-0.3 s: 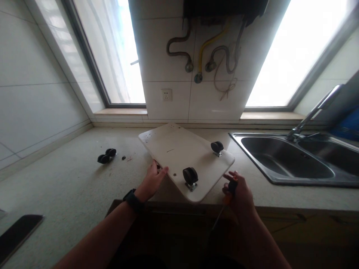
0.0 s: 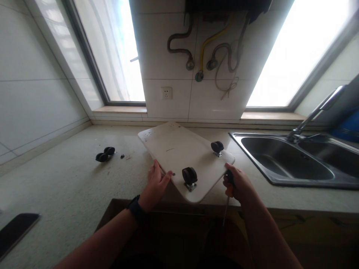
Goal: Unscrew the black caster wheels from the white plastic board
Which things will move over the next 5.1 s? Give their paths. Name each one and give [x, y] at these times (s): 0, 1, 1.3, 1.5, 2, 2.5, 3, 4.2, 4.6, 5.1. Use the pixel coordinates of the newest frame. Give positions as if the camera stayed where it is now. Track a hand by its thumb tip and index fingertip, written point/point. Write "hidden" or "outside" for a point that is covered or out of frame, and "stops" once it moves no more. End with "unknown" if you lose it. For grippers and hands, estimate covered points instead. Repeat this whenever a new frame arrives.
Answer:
white plastic board: [184, 157] [186, 151] [185, 149] [183, 147] stops
orange and black screwdriver: [229, 191] [227, 186] [233, 186] [238, 167] [196, 145] [192, 147] [191, 148] [186, 148] stops
black caster wheel: [190, 176] [185, 164] [183, 162] [182, 160] [183, 160] [185, 161] [181, 160] [184, 165] stops
right hand: [224, 164]/[228, 171] [220, 159]/[223, 166] [222, 158]/[227, 166] [238, 145]/[241, 144] [200, 134]/[206, 121] [199, 138]/[206, 124] [196, 137]/[201, 125] [179, 136]/[188, 131] [179, 139]/[182, 129] [191, 141]/[179, 128]

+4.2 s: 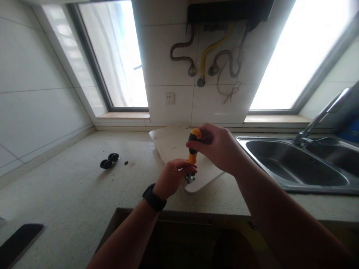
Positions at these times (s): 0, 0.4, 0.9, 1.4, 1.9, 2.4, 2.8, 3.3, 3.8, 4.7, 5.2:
left hand: [196, 168]/[197, 171] [198, 170]/[193, 170] [195, 167]/[196, 162] [196, 167]/[192, 168] [194, 169]/[195, 164] [197, 169]/[191, 168] [199, 169]/[193, 165] [198, 169]/[193, 168] stops
right hand: [185, 144]/[194, 139] [186, 147]/[188, 137] [198, 150]/[186, 136] [188, 142]/[188, 133] [195, 147]/[193, 128] [189, 146]/[196, 130] [187, 149]/[193, 134] [187, 147]/[198, 133] [192, 145]/[197, 126] [189, 150]/[196, 132] [195, 148]/[195, 124]

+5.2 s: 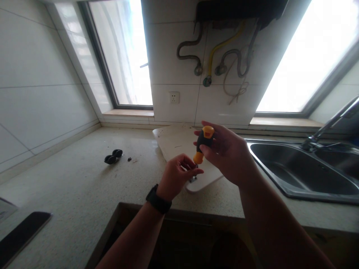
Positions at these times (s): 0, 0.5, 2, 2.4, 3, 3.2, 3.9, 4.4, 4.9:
orange and black screwdriver: [199, 157] [217, 152] hidden hidden [246, 192] [246, 183] [222, 165] [205, 160] [205, 160]
small dark screw: hidden [178, 168] [125, 160] [124, 161] hidden hidden hidden hidden hidden
left hand: [205, 170]/[194, 168] [177, 168]/[184, 172] [125, 160]/[127, 159] [123, 162]/[125, 160] [162, 171]/[164, 171] [174, 177]/[178, 192] [187, 184]/[188, 197] [184, 182]/[186, 195] [191, 176]/[198, 164]
right hand: [200, 148]/[201, 124] [227, 138]/[233, 125] unknown

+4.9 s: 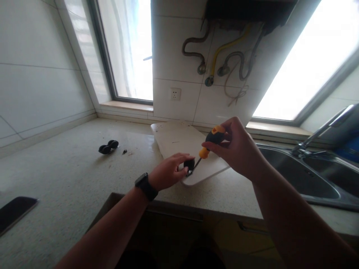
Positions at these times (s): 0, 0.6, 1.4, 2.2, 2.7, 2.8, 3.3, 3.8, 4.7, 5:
left hand: [188, 169]/[196, 158] [192, 170]/[189, 159] [200, 158]/[201, 161] [201, 159]/[197, 161] [201, 159]/[197, 159] [201, 159]/[201, 157] [200, 159]/[203, 161] [203, 160]/[197, 161] [203, 161]/[200, 161] [203, 160]/[192, 161]
right hand: [203, 146]/[220, 133] [205, 146]/[218, 134] [200, 141]/[205, 126] [205, 134]/[201, 121] [203, 134]/[202, 121] [204, 135]/[200, 120] [200, 130]/[202, 122] [204, 132]/[202, 122] [203, 132]/[201, 119] [199, 136]/[199, 121]

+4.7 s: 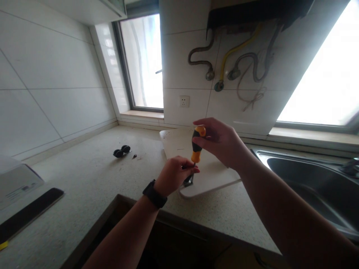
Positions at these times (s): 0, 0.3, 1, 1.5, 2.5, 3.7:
left hand: [201, 171]/[198, 171] [201, 170]/[190, 171] [197, 172]/[198, 172] [201, 173]/[194, 172] [199, 173]/[198, 172] [202, 173]/[195, 173]
right hand: [192, 140]/[193, 127] [189, 144]/[192, 129] [190, 146]/[191, 129] [191, 143]/[192, 128] [192, 146]/[189, 127] [194, 148]/[191, 127]

